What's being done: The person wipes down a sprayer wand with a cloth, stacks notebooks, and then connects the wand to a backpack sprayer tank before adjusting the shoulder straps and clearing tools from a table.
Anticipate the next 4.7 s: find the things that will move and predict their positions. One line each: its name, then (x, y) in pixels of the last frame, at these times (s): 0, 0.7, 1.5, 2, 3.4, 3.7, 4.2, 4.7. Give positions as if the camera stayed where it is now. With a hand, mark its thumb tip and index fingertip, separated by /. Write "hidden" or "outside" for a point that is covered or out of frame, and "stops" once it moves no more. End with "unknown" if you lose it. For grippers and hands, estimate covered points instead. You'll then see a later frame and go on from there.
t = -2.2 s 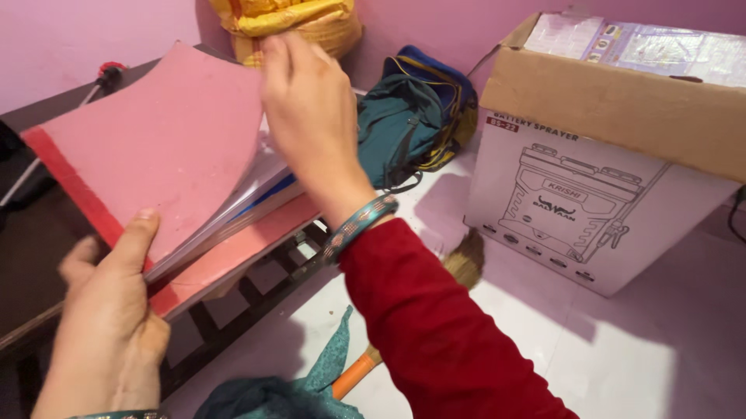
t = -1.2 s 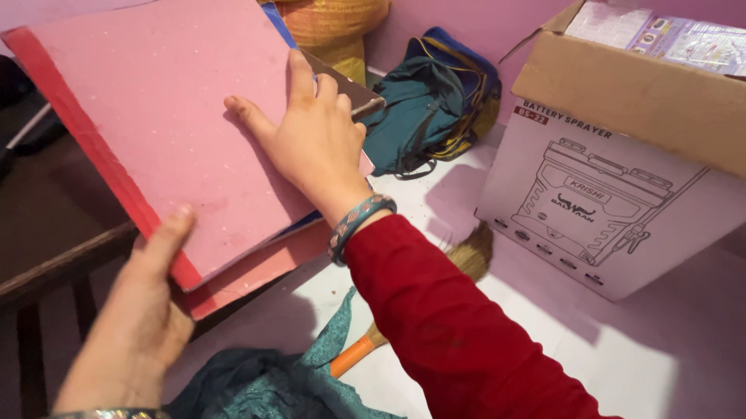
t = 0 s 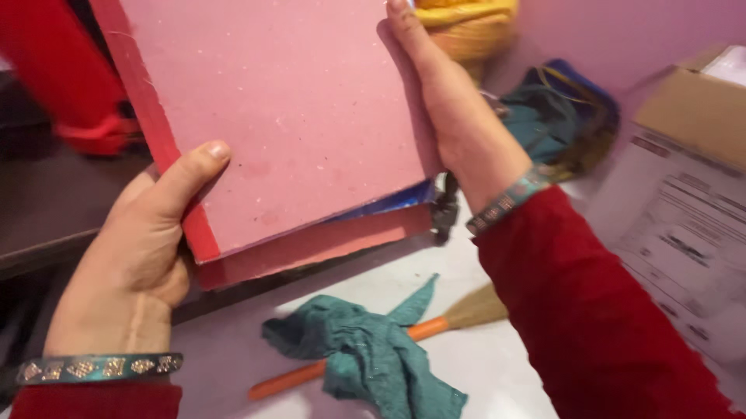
left hand: (216, 147)/(221, 135) outside unknown

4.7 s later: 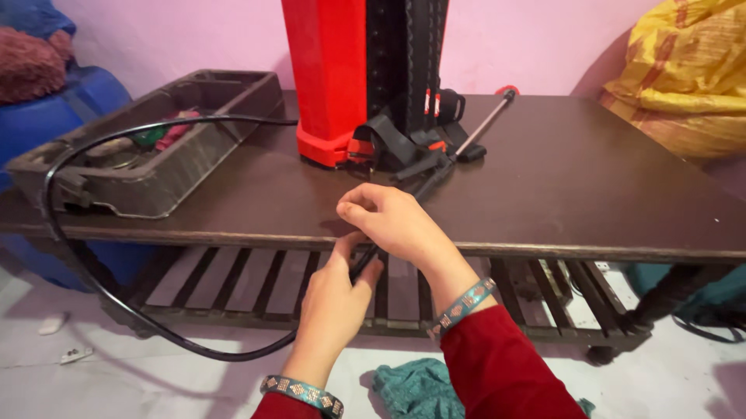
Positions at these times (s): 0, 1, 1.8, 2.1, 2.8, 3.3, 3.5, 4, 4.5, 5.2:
metal sprayer wand with black handle: (459, 154) (455, 152) (349, 114) (222, 145) (31, 173) (45, 150) (89, 173) (161, 167) (152, 182) (116, 178)
left hand: (379, 265)/(362, 234) (417, 278)/(417, 254) (287, 181)/(284, 161) (238, 172)/(267, 165) (91, 195)/(137, 187) (92, 192)/(149, 179) (148, 192)/(172, 176) (181, 195)/(196, 189) (148, 202)/(163, 204) (87, 201)/(136, 198)
right hand: (344, 207)/(346, 205) (461, 164)/(442, 178) (370, 153)/(323, 178) (262, 222)/(239, 209) (228, 343)/(235, 271) (220, 339)/(241, 273) (221, 319)/(233, 252) (225, 230)/(232, 222) (114, 197)/(100, 139) (136, 162)/(133, 150)

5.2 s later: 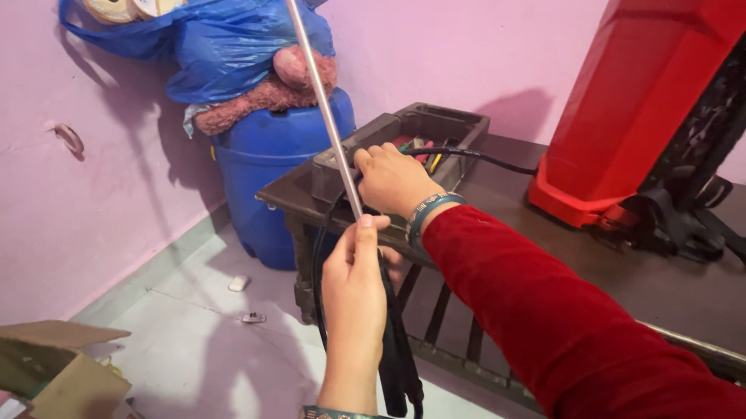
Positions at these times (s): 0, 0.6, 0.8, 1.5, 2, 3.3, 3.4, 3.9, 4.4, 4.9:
metal sprayer wand with black handle: (350, 192) (348, 211) (351, 217) (473, 246) (505, 233) (539, 268) (545, 274) (550, 269) stops
left hand: (365, 221)/(392, 224) (387, 229)/(394, 235) (400, 250)/(394, 253) (513, 310)/(504, 302) (541, 290)/(527, 281) (577, 315)/(560, 289) (582, 320)/(564, 291) (582, 320)/(566, 288) (582, 322)/(564, 291) (586, 326)/(566, 289)
right hand: (367, 181)/(365, 170) (386, 223)/(390, 205) (410, 257)/(415, 230) (510, 313)/(503, 272) (541, 262)/(557, 223) (574, 228)/(588, 200) (576, 229)/(588, 202) (575, 227)/(592, 206) (569, 228)/(583, 206) (566, 233)/(585, 216)

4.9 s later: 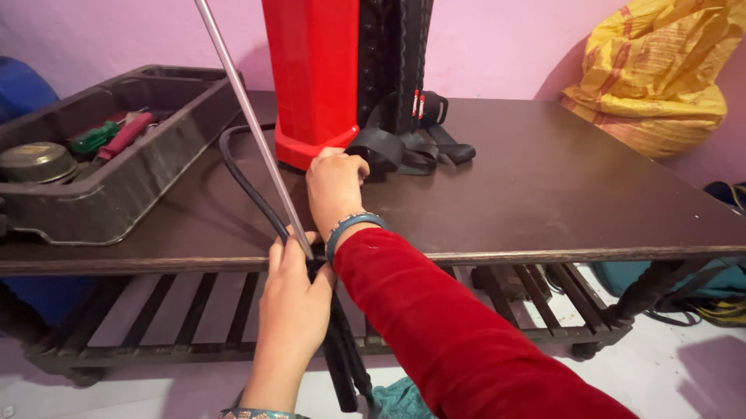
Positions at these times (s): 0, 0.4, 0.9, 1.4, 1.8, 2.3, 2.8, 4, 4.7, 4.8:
metal sprayer wand with black handle: (294, 219) (289, 217) (262, 221) (223, 188) (206, 147) (278, 148) (298, 149) (321, 172) (343, 178) (345, 182)
left hand: (330, 265)/(312, 235) (325, 265)/(310, 236) (309, 266)/(298, 235) (290, 230)/(279, 201) (274, 191)/(269, 163) (317, 185)/(325, 171) (348, 195)/(354, 179) (390, 200)/(381, 175) (412, 227)/(393, 189) (414, 228)/(397, 191)
right hand: (327, 180)/(339, 159) (331, 181)/(342, 166) (340, 200)/(349, 189) (355, 230)/(356, 219) (387, 302)/(391, 294) (365, 276)/(382, 272) (467, 76)/(454, 84) (454, 95)/(440, 102) (420, 216)/(405, 200) (426, 217)/(414, 205)

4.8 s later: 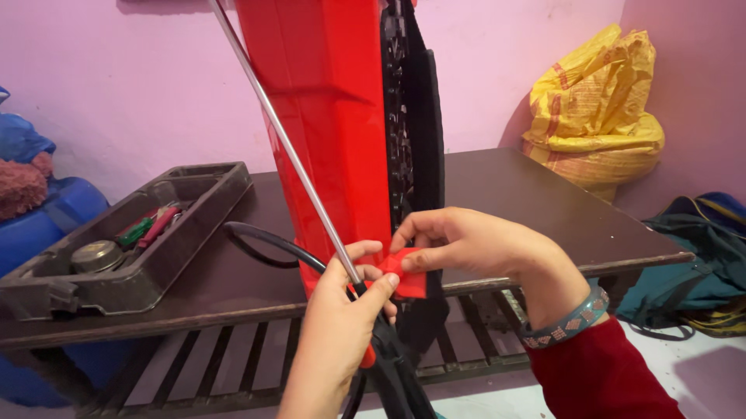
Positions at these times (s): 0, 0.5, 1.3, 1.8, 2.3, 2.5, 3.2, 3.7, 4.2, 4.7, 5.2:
metal sprayer wand with black handle: (338, 247) (357, 268) (381, 296) (387, 294) (391, 298) (386, 293) (378, 291) (350, 269) (331, 253) (317, 254) (230, 253)
red backpack sprayer tank with black straps: (332, 128) (332, 128) (332, 128) (332, 128) (332, 128) (332, 128) (332, 128) (332, 128) (332, 128) (354, 171) (366, 176)
left hand: (395, 276)/(380, 248) (397, 294)/(385, 261) (417, 319)/(405, 288) (426, 323)/(408, 283) (428, 325)/(411, 286) (427, 322)/(410, 284) (419, 317)/(402, 278) (391, 284)/(381, 247) (382, 277)/(370, 237) (366, 277)/(358, 242) (282, 257)/(287, 230)
right hand: (403, 266)/(395, 257) (432, 252)/(423, 237) (421, 290)/(427, 277) (414, 310)/(432, 285) (436, 296)/(439, 278) (446, 284)/(435, 270) (424, 271)/(419, 266) (439, 178)/(436, 172) (390, 195)/(405, 179) (367, 189)/(393, 188) (301, 217)/(320, 217)

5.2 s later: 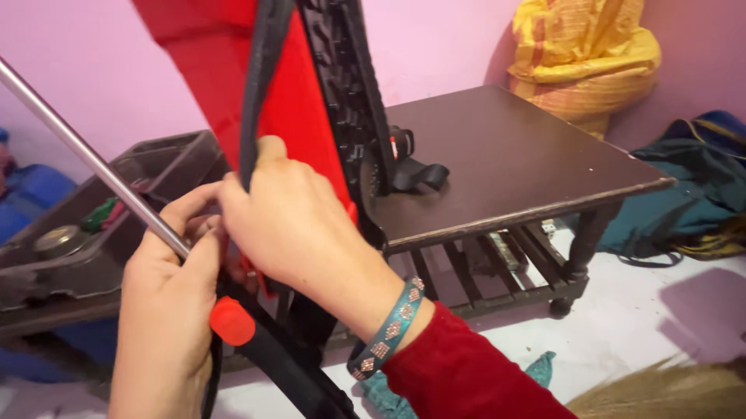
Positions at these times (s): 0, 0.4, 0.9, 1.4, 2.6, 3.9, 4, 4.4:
metal sprayer wand with black handle: (157, 223) (150, 208) (211, 90) (245, 61) (275, 95) (195, 145) (199, 145) (211, 158)
red backpack sprayer tank with black straps: (286, 111) (254, 82) outside outside (259, 14) (237, 14) outside outside
left hand: (222, 222)/(229, 190) (224, 206)/(222, 162) (284, 89)/(287, 63) (307, 69)/(269, 18) (341, 85)/(305, 54) (261, 118)/(263, 116) (269, 123)/(268, 119) (272, 132)/(271, 128)
right hand: (232, 173)/(265, 172) (214, 149)/(275, 162) (393, 66)/(371, 91) (349, 75)/(308, 120) (351, 29)/(362, 60) outside/(328, 15) outside outside

